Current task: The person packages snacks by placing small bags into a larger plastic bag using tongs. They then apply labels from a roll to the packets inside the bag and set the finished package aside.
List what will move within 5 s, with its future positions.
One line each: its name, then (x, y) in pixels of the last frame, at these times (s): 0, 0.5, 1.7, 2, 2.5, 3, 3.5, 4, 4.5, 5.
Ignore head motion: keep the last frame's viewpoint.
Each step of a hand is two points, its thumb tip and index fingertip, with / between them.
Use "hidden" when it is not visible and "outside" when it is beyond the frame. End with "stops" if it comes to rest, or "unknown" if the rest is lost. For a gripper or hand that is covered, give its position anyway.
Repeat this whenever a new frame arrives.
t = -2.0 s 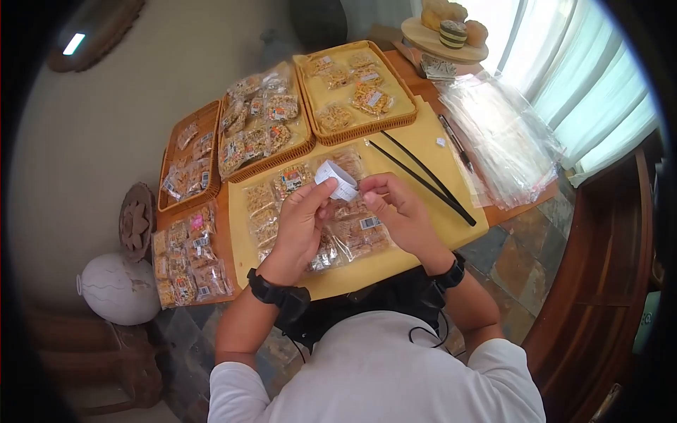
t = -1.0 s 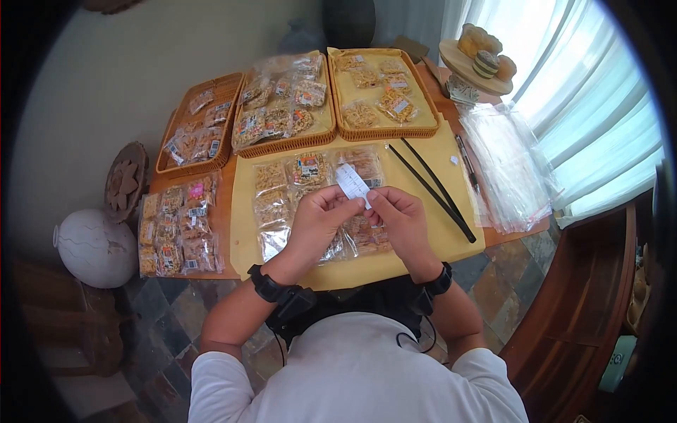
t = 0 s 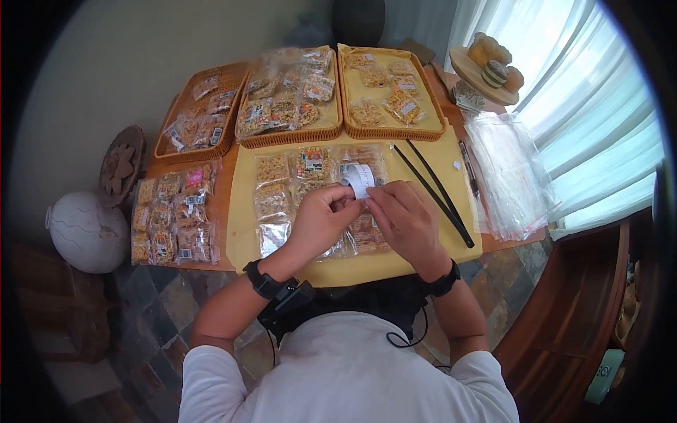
roll of white labels: (358, 180) (354, 187) (391, 192) (388, 194) (376, 199) (362, 186) (359, 189) (360, 190) (315, 199) (315, 199)
left hand: (361, 204)/(355, 213) (361, 211)/(355, 204) (389, 208)/(388, 195) (384, 210)/(384, 194) (379, 207)/(378, 200) (373, 211)/(376, 200) (368, 212)/(369, 201) (367, 210)/(368, 200) (310, 194)/(312, 190) (308, 194)/(310, 189)
right hand: (371, 204)/(372, 192) (372, 209)/(373, 197) (412, 194)/(405, 200) (403, 197)/(399, 202) (398, 195)/(401, 195) (385, 207)/(387, 200) (380, 209)/(382, 201) (379, 207)/(382, 202) (389, 182)/(387, 180) (394, 200)/(380, 196)

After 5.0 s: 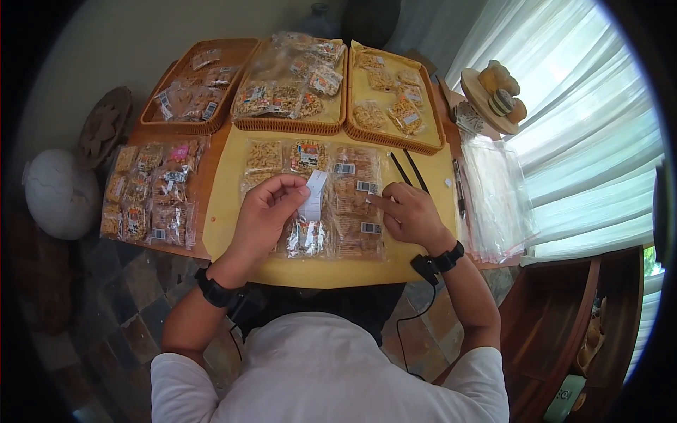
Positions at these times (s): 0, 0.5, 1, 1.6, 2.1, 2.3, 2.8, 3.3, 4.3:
roll of white labels: (311, 196) (359, 203) (454, 175) (456, 181) stops
large clear bag full of snack packets: (312, 199) (312, 199) (312, 199) (312, 199) (315, 198) (317, 198) (310, 195) (235, 175) (160, 186)
left hand: (305, 190)/(307, 185) (351, 204)/(351, 196) (333, 230)/(340, 219) (231, 192)/(219, 167) (256, 180)/(245, 179) (259, 175)/(249, 175) (256, 172)/(252, 177) (169, 152)/(171, 159) (118, 155)/(118, 141)
right hand: (387, 209)/(374, 202) (361, 223)/(362, 214) (449, 190)/(454, 184) (395, 202)/(402, 198) (383, 197)/(391, 205) (385, 185)/(386, 196) (388, 179)/(380, 187) (323, 138)/(315, 143) (270, 211)/(274, 210)

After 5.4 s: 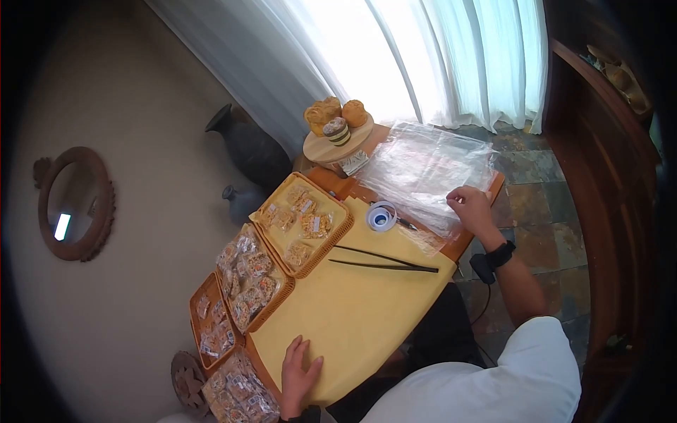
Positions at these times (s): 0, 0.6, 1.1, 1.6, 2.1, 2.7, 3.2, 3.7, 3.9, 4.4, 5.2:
clear plastic bag: (428, 174) (309, 286) (307, 346) (310, 342) (312, 335) (306, 340) (302, 344) (290, 352) (291, 351) (288, 350) (294, 349)
black tongs: (386, 261) (386, 261) (386, 261) (386, 261) (386, 261) (367, 259) (348, 219) (325, 235) (327, 237) (348, 246) (386, 289)
small yellow snack packet: (298, 254) (298, 254) (298, 254) (298, 254) (298, 254) (298, 254) (298, 254) (298, 254) (292, 256) (298, 264) (308, 355)
left hand: (322, 360)/(308, 344) (284, 364)/(267, 352) (313, 386)/(285, 370) (309, 375)/(285, 358) (295, 355)/(273, 337) (366, 320)/(359, 315) (355, 344)/(347, 342) (337, 352)/(328, 352) (336, 350)/(329, 352) (321, 341)/(317, 340) (349, 338)/(341, 337)
right hand: (445, 205)/(450, 197) (335, 338)/(330, 339) (359, 330)/(355, 330) (363, 330)/(356, 314) (365, 337)/(352, 324) (391, 272)/(394, 258) (349, 219)/(363, 219) (325, 239)/(334, 240) (327, 242)/(336, 242) (353, 252)/(362, 257) (392, 289)/(400, 289)

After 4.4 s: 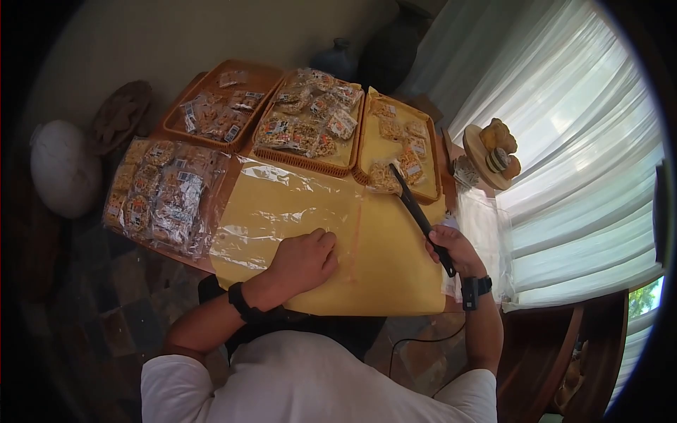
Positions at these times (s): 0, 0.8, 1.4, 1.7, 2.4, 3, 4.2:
clear plastic bag: (288, 222) (291, 227) (300, 231) (302, 240) (323, 236) (317, 238) (326, 234)
black tongs: (421, 219) (406, 275) (362, 267) (342, 264) (375, 257) (369, 253) (349, 269)
small yellow snack packet: (385, 178) (297, 246) (283, 250) (264, 256) (305, 253) (272, 256) (272, 256)
left hand: (331, 254)/(327, 248) (355, 279)/(352, 272) (266, 266)/(264, 224) (273, 276)/(274, 232) (290, 213)/(303, 194) (295, 220)/(305, 191) (276, 284)/(288, 251)
right hand: (430, 232)/(428, 241) (420, 286)/(422, 292) (382, 282)/(381, 284) (365, 276)/(365, 279) (399, 271)/(394, 271) (397, 278)/(388, 270) (385, 282)/(386, 265)

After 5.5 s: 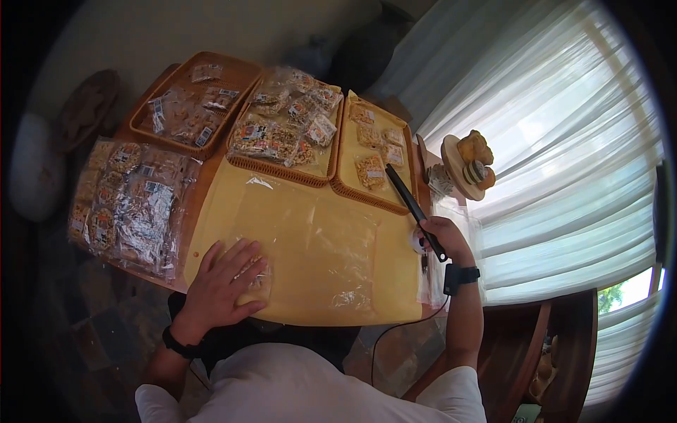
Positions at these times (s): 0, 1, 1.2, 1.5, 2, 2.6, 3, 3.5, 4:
clear plastic bag: (301, 243) (302, 247) (302, 246) (302, 246) (305, 248) (314, 252) (309, 252) (311, 245) hidden
black tongs: (416, 211) (428, 201) (421, 203) (408, 202) (394, 208) (425, 293) (408, 303) (405, 288) (408, 302)
small yellow snack packet with label: (370, 171) (370, 171) (370, 171) (363, 174) (362, 171) (404, 253) (381, 271) (373, 258) (373, 279)
left hand: (265, 305)/(262, 260) (262, 303)/(259, 260) (260, 304)/(257, 262) (260, 304)/(256, 261) (261, 302)/(258, 262) (290, 303)/(289, 257) (270, 285)/(256, 241) (267, 285)/(259, 243) unknown
right hand: (423, 219)/(421, 230) (433, 204)/(431, 219) (431, 205)/(431, 219) (419, 209)/(419, 218) (402, 217)/(405, 225) (436, 307)/(435, 314) (422, 317)/(425, 323) (420, 300)/(420, 307) (425, 311)/(423, 316)

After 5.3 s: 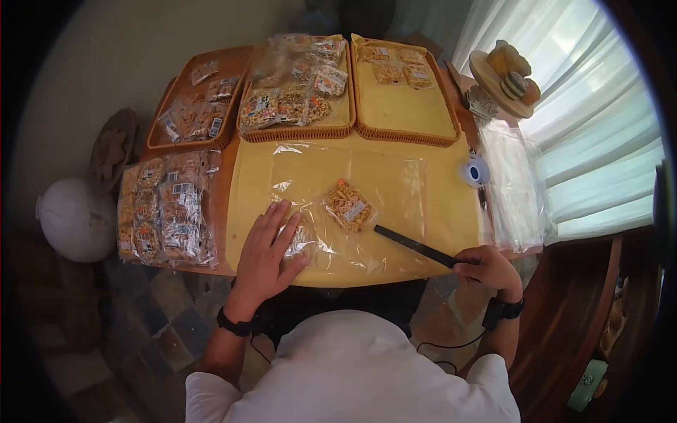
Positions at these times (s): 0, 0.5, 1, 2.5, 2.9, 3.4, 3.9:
black tongs: (428, 252) (395, 210) (374, 200) (420, 109) (415, 103) (452, 157) (463, 268)
small yellow snack packet with label: (348, 206) (323, 191) (299, 201) stops
small yellow snack packet: (388, 74) (388, 74) (388, 74) (388, 74) (387, 73) (416, 96) (434, 218)
left hand: (308, 260)/(299, 216) (307, 258)/(300, 215) (308, 250)/(294, 200) (306, 242)/(295, 198) (309, 244)/(296, 201) (310, 244)/(299, 199) (313, 242)/(301, 194)
right hand: (454, 269)/(456, 272) (426, 230)/(434, 226) (411, 213)/(414, 202) (425, 108)/(422, 127) (414, 103)/(416, 116) (463, 176)/(461, 187) (475, 290)/(473, 296)

